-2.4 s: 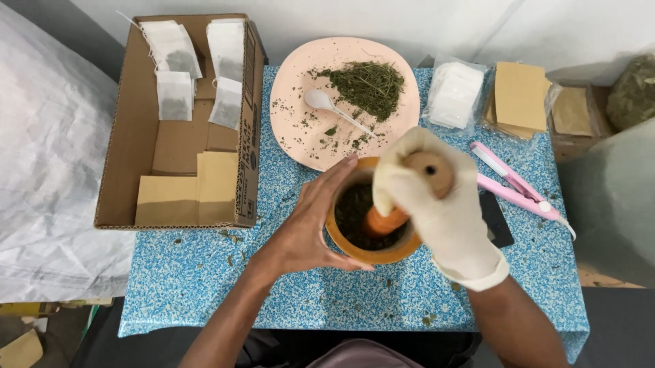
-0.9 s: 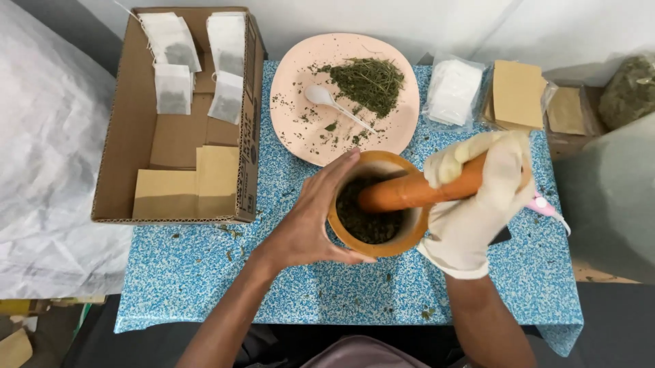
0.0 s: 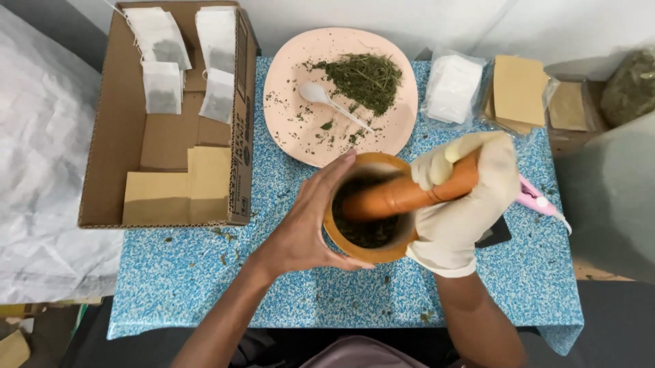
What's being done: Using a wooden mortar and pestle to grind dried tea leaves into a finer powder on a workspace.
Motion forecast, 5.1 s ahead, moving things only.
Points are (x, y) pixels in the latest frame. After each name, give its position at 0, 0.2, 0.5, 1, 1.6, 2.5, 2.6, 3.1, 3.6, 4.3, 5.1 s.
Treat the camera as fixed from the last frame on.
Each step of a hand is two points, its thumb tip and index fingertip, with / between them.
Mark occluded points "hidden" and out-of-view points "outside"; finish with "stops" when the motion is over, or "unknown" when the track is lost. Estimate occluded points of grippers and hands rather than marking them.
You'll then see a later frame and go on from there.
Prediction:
wooden pestle: (420, 188) (433, 204) (401, 189) (422, 215) (398, 194) (418, 213) (425, 214) (404, 197) (421, 188) (435, 194) (415, 192)
left hand: (368, 270)/(351, 157) (369, 273)/(353, 158) (368, 273)/(351, 157) (368, 271)/(352, 158) (366, 276)/(350, 159) (369, 276)/(352, 159) (369, 273)/(353, 160) (370, 276)/(351, 158) (375, 283)/(374, 157) (374, 274)/(365, 144) (373, 273)/(364, 145)
right hand: (498, 144)/(455, 162) (484, 181)/(459, 191) (453, 137)/(422, 156) (431, 219)/(416, 202) (399, 148)/(392, 176) (414, 184)/(409, 204) (428, 189)/(419, 202) (439, 138)/(418, 165) (452, 140)/(428, 156) (445, 140)/(437, 165) (388, 152)/(395, 179)

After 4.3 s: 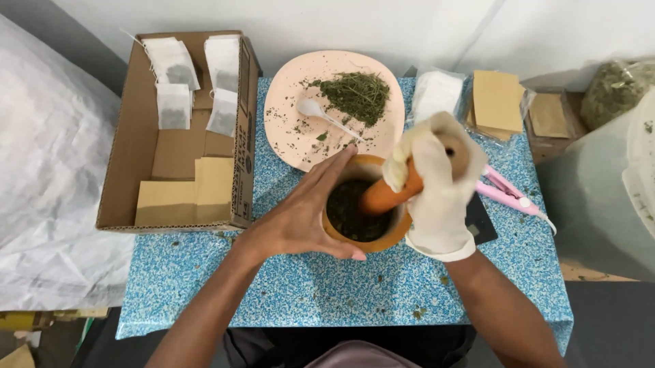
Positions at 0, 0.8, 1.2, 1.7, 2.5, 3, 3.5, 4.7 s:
wooden pestle: (405, 180) (388, 178) (361, 171) (386, 183) (372, 184) (379, 157) (387, 173) (389, 176)
left hand: (362, 260)/(353, 147) (362, 261)/(352, 148) (363, 262)/(349, 149) (361, 265)/(333, 136) (360, 263)/(336, 138) (361, 262)/(336, 138) (360, 262)/(339, 140) (358, 264)/(338, 144)
right hand: (410, 134)/(406, 156) (363, 145)/(371, 168) (354, 111)/(354, 142) (359, 177)/(357, 188) (379, 122)/(373, 151) (389, 101)/(386, 126) (378, 140)/(379, 153) (385, 154)/(380, 151)

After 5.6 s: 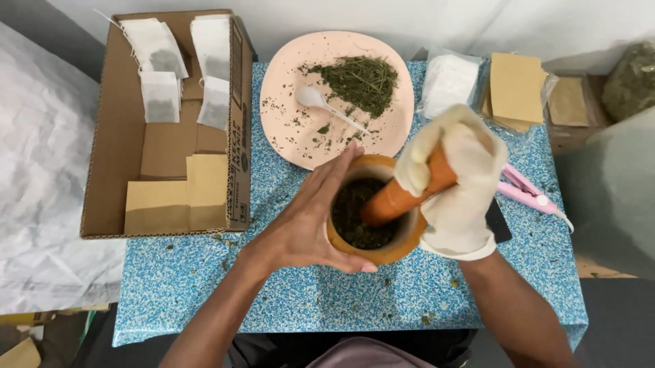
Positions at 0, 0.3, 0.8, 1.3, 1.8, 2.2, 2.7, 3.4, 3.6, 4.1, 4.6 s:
wooden pestle: (416, 186) (430, 200) (395, 188) (430, 208) (407, 180) (435, 195) (413, 187) (395, 187) (390, 193) (398, 190) (400, 202)
right hand: (442, 137)/(422, 157) (439, 162)/(423, 183) (416, 133)/(399, 157) (451, 179)/(433, 189) (466, 114)/(434, 139) (453, 163)/(435, 177) (469, 136)/(437, 157) (403, 136)/(398, 163) (379, 168)/(379, 191) (388, 162)/(395, 192) (377, 202)/(375, 211)

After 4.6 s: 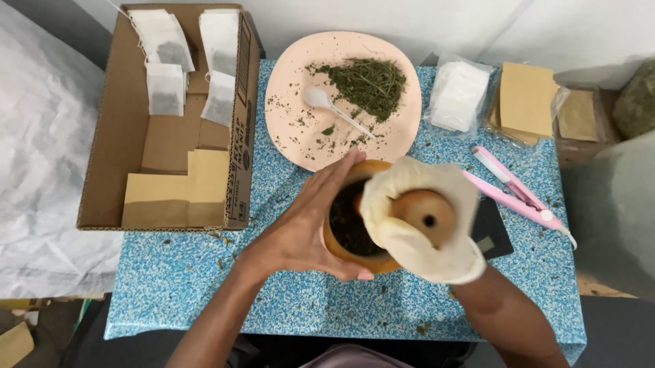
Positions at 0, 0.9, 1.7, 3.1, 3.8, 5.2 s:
wooden pestle: (401, 213) (407, 182) (399, 188) (443, 201) (428, 200) (406, 194)
right hand: (377, 212)/(375, 220) (396, 158)/(391, 171) (404, 157)/(393, 169) (452, 179)/(440, 191) (427, 161)/(420, 197) (401, 149)/(399, 177)

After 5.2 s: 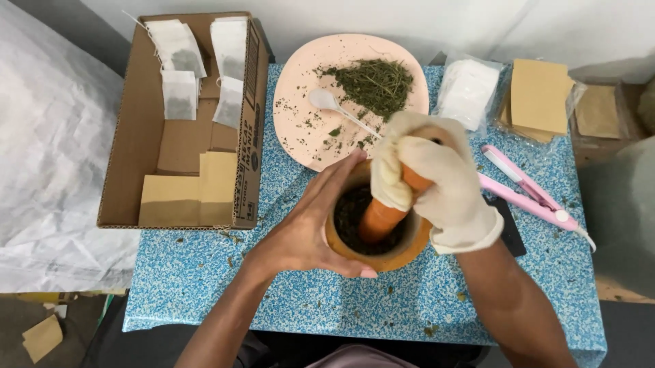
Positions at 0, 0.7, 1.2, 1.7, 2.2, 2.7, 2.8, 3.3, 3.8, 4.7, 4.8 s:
wooden pestle: (399, 192) (382, 188) (407, 198) (409, 187) (415, 190) (406, 183) (407, 178) (429, 183) (394, 172) (396, 188) (396, 190)
right hand: (394, 148)/(393, 176) (394, 134)/(386, 169) (389, 173)/(380, 191) (409, 140)/(408, 155) (419, 127)/(411, 161) (408, 137)/(399, 159) (426, 117)/(410, 148) (443, 117)/(424, 153) (406, 98)/(396, 134) (421, 140)/(401, 168) (403, 158)/(391, 178)

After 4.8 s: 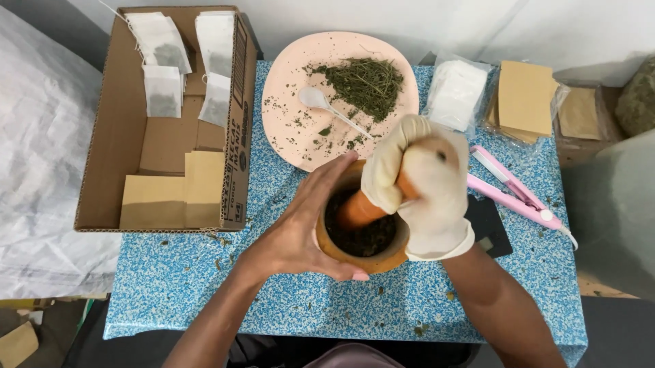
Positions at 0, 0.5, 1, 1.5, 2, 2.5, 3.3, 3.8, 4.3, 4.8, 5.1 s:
wooden pestle: (391, 191) (380, 193) (384, 194) (382, 203) (411, 223) (369, 193) (369, 179) (388, 213) (383, 209) (398, 179) (396, 182)
right hand: (398, 158)/(385, 179) (406, 153)/(385, 176) (357, 175)/(354, 194) (412, 136)/(389, 176) (418, 209)/(400, 212) (391, 115)/(372, 162) (355, 147)/(349, 177) (359, 186)/(359, 202) (410, 140)/(391, 175) (429, 125)/(402, 157) (447, 101)/(420, 137)

